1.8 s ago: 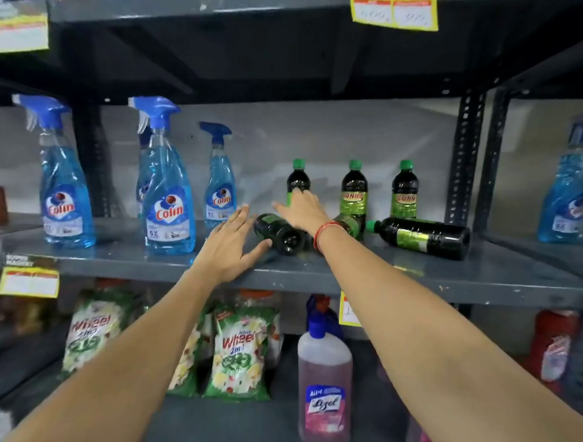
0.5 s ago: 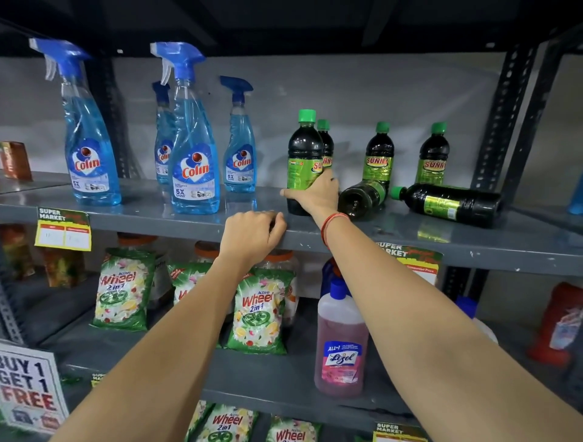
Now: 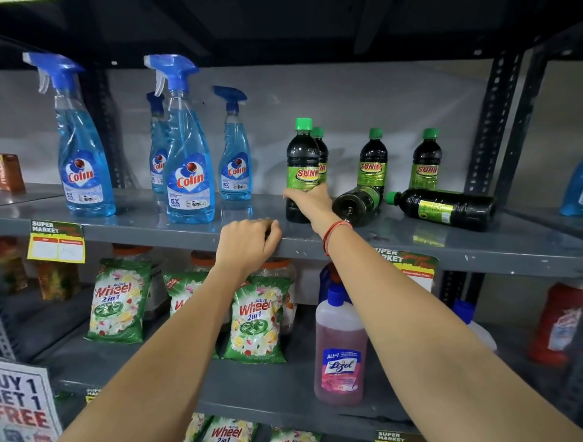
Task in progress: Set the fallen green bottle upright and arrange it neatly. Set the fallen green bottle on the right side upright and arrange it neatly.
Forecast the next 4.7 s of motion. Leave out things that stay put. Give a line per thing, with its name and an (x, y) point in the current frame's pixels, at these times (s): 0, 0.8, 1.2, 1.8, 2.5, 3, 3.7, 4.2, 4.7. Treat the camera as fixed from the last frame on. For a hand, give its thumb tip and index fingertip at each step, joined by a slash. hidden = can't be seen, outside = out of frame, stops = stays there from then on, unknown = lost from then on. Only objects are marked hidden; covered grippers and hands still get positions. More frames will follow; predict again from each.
dark Sunny bottle with green cap: (356, 203) (356, 203) (356, 203) (356, 203) (369, 176) (371, 173) (375, 174) (379, 174) (385, 178)
left hand: (276, 220)/(268, 234) (275, 219)/(267, 236) (273, 221)/(264, 238) (313, 240)/(310, 224) (357, 236)/(346, 241) stops
right hand: (283, 195)/(310, 186) (281, 196)/(313, 187) (276, 202)/(304, 194) (345, 167)/(381, 170) (351, 172)/(368, 178) (355, 204)/(366, 190) (355, 203)/(368, 190) (352, 201)/(372, 189) (358, 213)/(366, 200)

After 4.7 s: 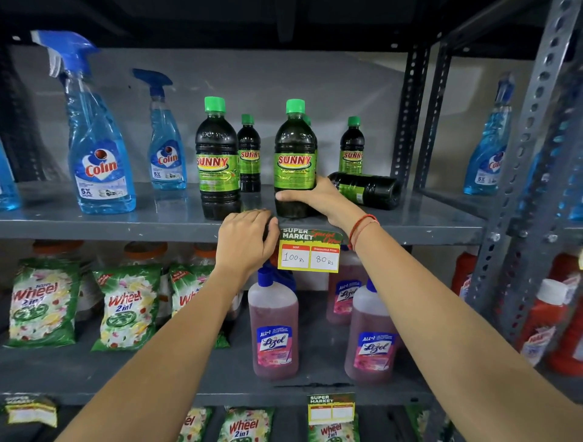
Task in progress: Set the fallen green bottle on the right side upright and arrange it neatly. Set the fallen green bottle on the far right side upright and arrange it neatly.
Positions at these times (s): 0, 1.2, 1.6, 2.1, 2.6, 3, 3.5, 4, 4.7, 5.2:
dark Sunny bottle with green cap: (361, 190) (357, 190) (354, 184) (372, 159) (370, 159) (369, 160) (368, 160) (369, 162) (379, 164) (382, 165)
left hand: (273, 219)/(267, 224) (371, 215)/(347, 227) (369, 214)/(346, 226) (370, 214)/(348, 223) (371, 214)/(348, 223) (371, 214)/(348, 224) (371, 214)/(348, 225) (372, 215)/(349, 226) (384, 219)/(368, 207) (384, 221)/(374, 203)
right hand: (275, 196)/(283, 185) (344, 192)/(359, 176) (344, 187)/(363, 181) (356, 171)/(384, 163) (345, 188)/(370, 174) (349, 190)/(369, 179) (352, 188)/(367, 180) (349, 188)/(362, 181) (381, 195)/(384, 187) (390, 203)/(383, 195)

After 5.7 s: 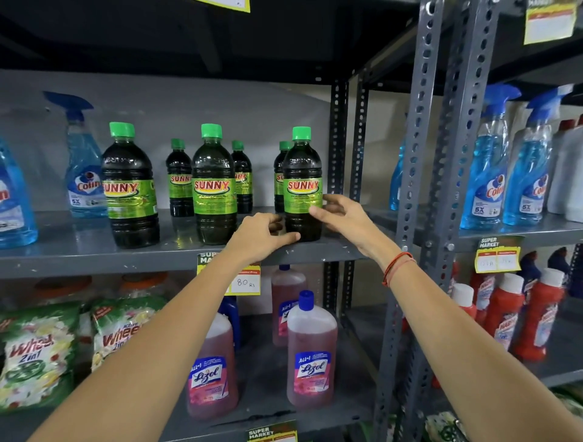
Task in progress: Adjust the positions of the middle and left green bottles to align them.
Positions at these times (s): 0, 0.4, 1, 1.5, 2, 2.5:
dark Sunny bottle with green cap: (214, 187) (214, 187) (230, 188) stops
left hand: (299, 234)/(288, 219) (200, 208)/(185, 182) (227, 241)/(208, 186) (227, 238)/(208, 190) (103, 220)/(98, 190) (126, 248)/(125, 197)
right hand: (309, 212)/(318, 200) (229, 213)/(253, 184) (224, 224)/(244, 179) (227, 222)/(247, 181) (134, 241)/(162, 186) (136, 241)/(162, 182)

